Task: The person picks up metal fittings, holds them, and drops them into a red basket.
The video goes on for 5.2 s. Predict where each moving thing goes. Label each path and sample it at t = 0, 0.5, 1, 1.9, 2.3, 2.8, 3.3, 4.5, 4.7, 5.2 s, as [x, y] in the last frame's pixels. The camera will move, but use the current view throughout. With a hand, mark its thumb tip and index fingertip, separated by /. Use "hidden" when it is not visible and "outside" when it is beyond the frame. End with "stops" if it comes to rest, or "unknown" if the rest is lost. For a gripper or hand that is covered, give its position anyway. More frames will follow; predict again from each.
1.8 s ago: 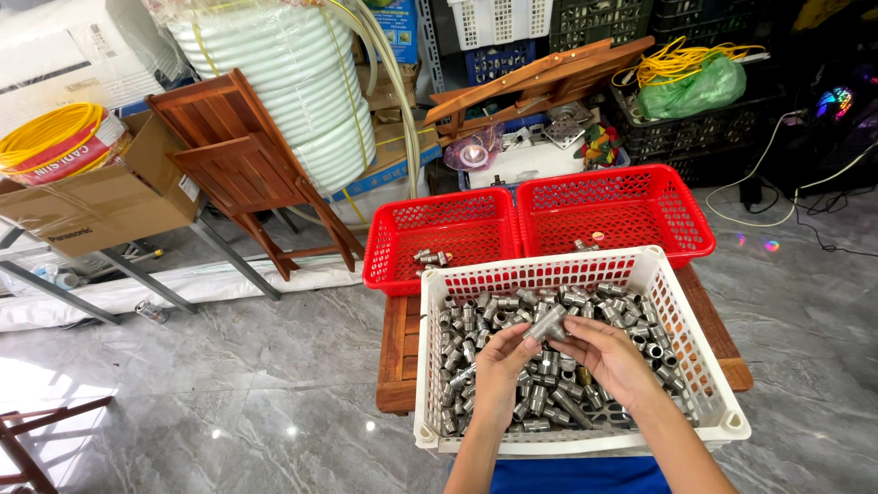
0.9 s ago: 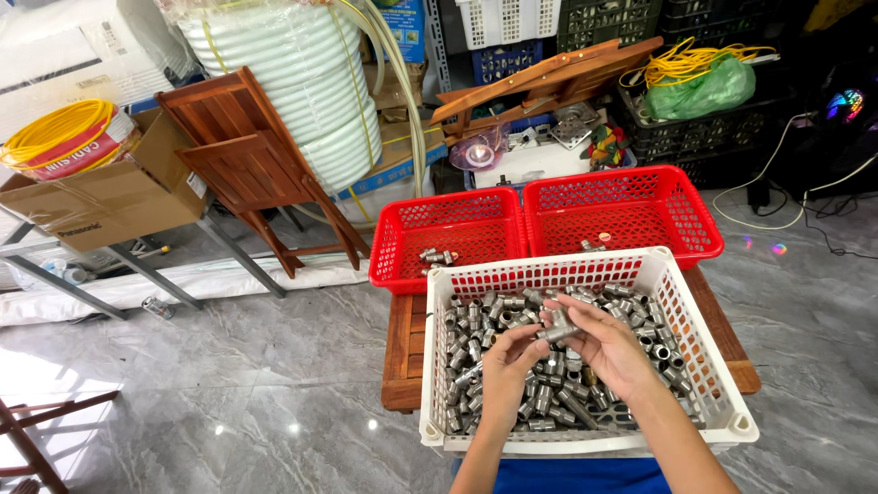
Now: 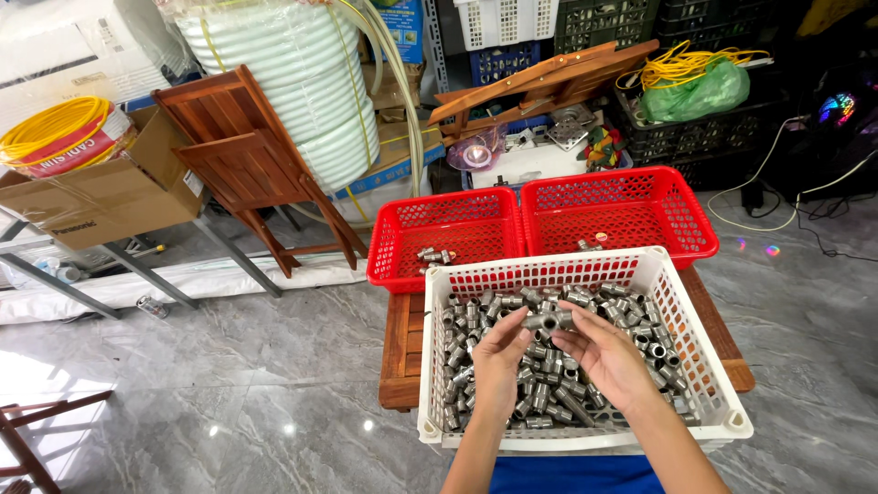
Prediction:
steel tee fitting: [549, 321] [538, 327] [542, 325] [557, 331] [585, 262] [597, 249] [592, 238] stops
short steel coupling: hidden hidden hidden hidden hidden hidden hidden [530, 309] [541, 316] [548, 316]
left hand: [530, 333]/[525, 310] [519, 318]/[522, 302] [525, 311]/[528, 293] [548, 341]/[550, 355] [558, 378]/[558, 370] [533, 415]/[527, 405] [530, 398]/[525, 390] [520, 302]/[529, 313] [533, 314]/[543, 314] [543, 327]/[550, 326]
right hand: [574, 317]/[560, 303] [562, 346]/[555, 322] [567, 346]/[557, 327] [571, 325]/[562, 305] [597, 256]/[598, 254] [600, 230]/[603, 234] [555, 285]/[554, 292] [564, 307]/[549, 297] [551, 313]/[542, 295] [552, 306]/[544, 304]

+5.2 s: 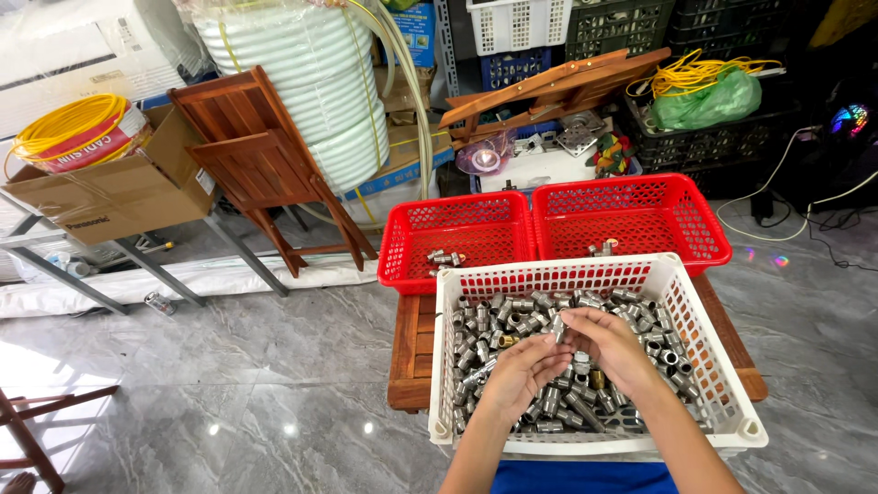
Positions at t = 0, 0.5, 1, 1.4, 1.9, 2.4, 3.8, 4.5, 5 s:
short steel coupling: [558, 329] [559, 333] [568, 336] [556, 333] [550, 339] [546, 338] [425, 253] stops
brass fitting: [508, 340] [508, 340] [508, 340] [508, 340] [508, 340] [508, 340] [508, 340] [502, 337] [553, 332]
left hand: [554, 340]/[560, 339] [546, 334]/[564, 343] [556, 341]/[559, 332] [550, 339]/[562, 336] [541, 336]/[547, 316] [538, 341]/[545, 319] [446, 227]/[443, 213] [477, 346]/[481, 336] [553, 347]/[548, 326]
right hand: [563, 319]/[555, 317] [561, 320]/[548, 316] [566, 326]/[564, 327] [565, 332]/[556, 324] [557, 356]/[556, 348] [555, 356]/[551, 338] [557, 342]/[552, 335] [501, 334]/[501, 334] [570, 335]/[558, 321]

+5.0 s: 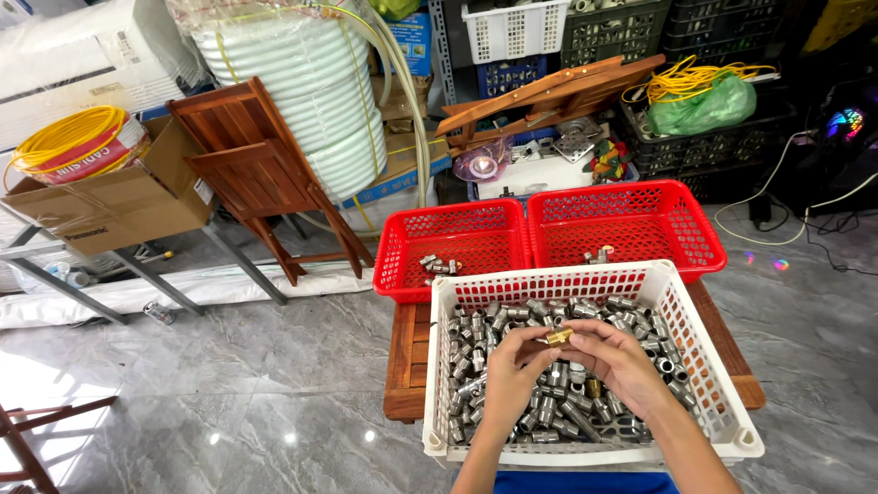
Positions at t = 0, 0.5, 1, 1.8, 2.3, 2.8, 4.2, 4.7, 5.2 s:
brass fitting: [557, 336] [553, 339] [562, 343] [558, 336] [555, 328] [555, 330] [556, 337] [464, 235] hidden
left hand: [557, 352]/[551, 331] [546, 350]/[544, 329] [556, 349]/[576, 347] [548, 339]/[574, 348] [548, 331]/[555, 311] [546, 327]/[556, 308] [547, 342]/[550, 341] [471, 236]/[456, 232] [471, 275]/[456, 271]
right hand: [573, 339]/[561, 325] [570, 346]/[557, 327] [568, 339]/[560, 328] [568, 333]/[555, 321] [570, 342]/[559, 325] [569, 346]/[565, 333] [570, 333]/[559, 326] [583, 357]/[586, 350] [576, 362]/[580, 367]

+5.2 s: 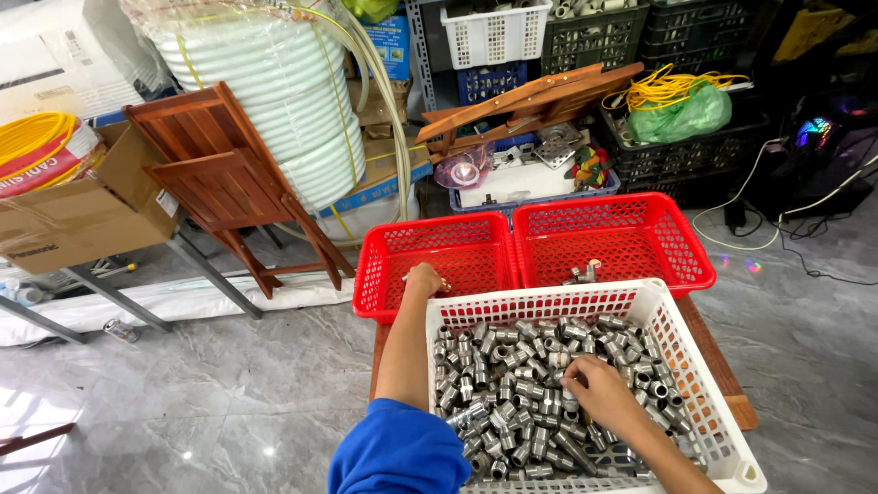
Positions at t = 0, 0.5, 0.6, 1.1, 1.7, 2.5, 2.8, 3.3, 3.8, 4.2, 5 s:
steel hex nipple: [578, 376] [565, 364] [555, 347] [541, 358] [538, 361] [540, 359] [541, 359] [544, 354] [543, 354] [543, 352] hidden
left hand: [452, 290]/[436, 286] [487, 289]/[487, 278] [517, 333]/[515, 309] [534, 364]/[532, 343] [528, 361]/[525, 338] [532, 360]/[556, 365] [533, 360]/[555, 368] [530, 343]/[536, 327] [529, 340]/[541, 326] [529, 336]/[539, 325] [417, 272]/[412, 277]
right hand: [560, 382]/[564, 387] [569, 357]/[566, 348] [566, 352]/[559, 329] [561, 356]/[552, 333] [557, 357]/[548, 336] [550, 342]/[536, 336] [551, 343]/[536, 334] [556, 355]/[541, 330] [555, 361]/[549, 342] [551, 360]/[545, 337] [566, 362]/[560, 354]

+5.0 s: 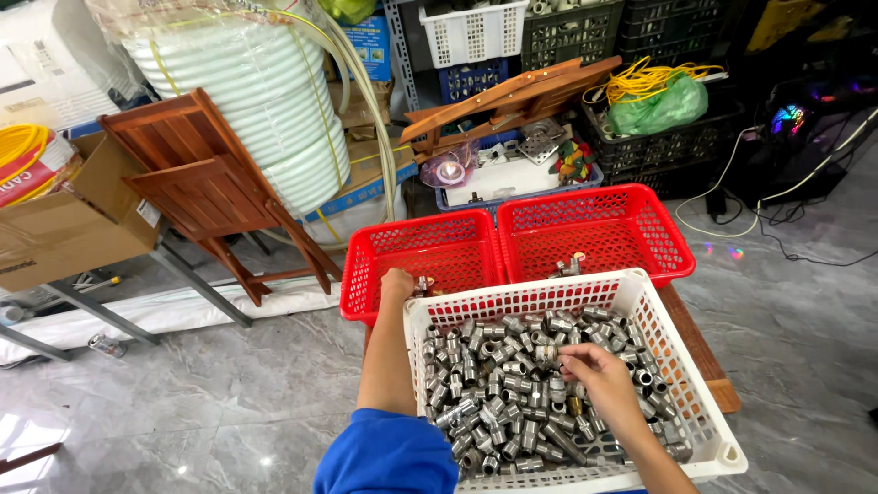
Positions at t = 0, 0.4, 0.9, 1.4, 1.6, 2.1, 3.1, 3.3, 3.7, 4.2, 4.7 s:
fitting with white tape: [545, 355] [543, 352] [532, 344] [524, 363] [525, 365] [530, 363] [527, 355] [527, 357] [493, 320] hidden hidden
left hand: [411, 275]/[405, 279] [416, 256]/[414, 245] [515, 364]/[503, 333] [525, 372]/[516, 349] [526, 378]/[521, 357] [525, 372]/[535, 362] [516, 339]/[529, 339] [514, 343]/[527, 343] [487, 307]/[492, 305] [424, 268]/[425, 267] [421, 286]/[420, 280]
right hand: [564, 360]/[557, 352] [551, 353]/[549, 345] [539, 360]/[538, 338] [536, 371]/[526, 350] [537, 369]/[526, 350] [533, 355]/[522, 348] [532, 373]/[527, 359] [532, 374]/[529, 364] [561, 359]/[559, 345] [613, 362]/[610, 353] [585, 376]/[586, 371]

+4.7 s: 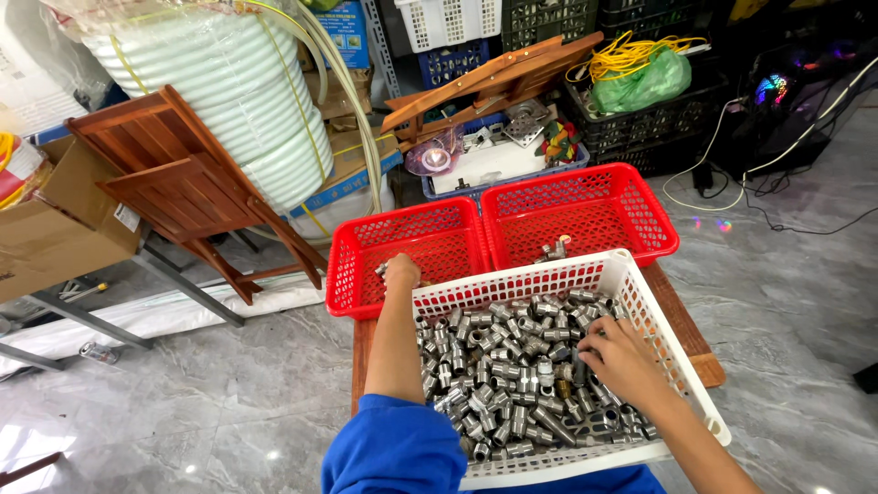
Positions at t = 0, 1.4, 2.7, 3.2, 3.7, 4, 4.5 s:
blue-grey metal tee fitting: [580, 368] [528, 328] [509, 323] [513, 320] [526, 322] [529, 324] [528, 331]
left hand: [416, 277]/[415, 271] [512, 340]/[506, 327] [483, 298]/[504, 290] [489, 303]/[506, 285] [497, 326]/[507, 312] [510, 334]/[510, 317] [520, 348]/[508, 322]
right hand: [582, 358]/[583, 353] [551, 324]/[545, 305] [516, 348]/[519, 332] [524, 345]/[518, 330] [548, 324]/[542, 303] [546, 314]/[538, 292] [538, 317]/[529, 298]

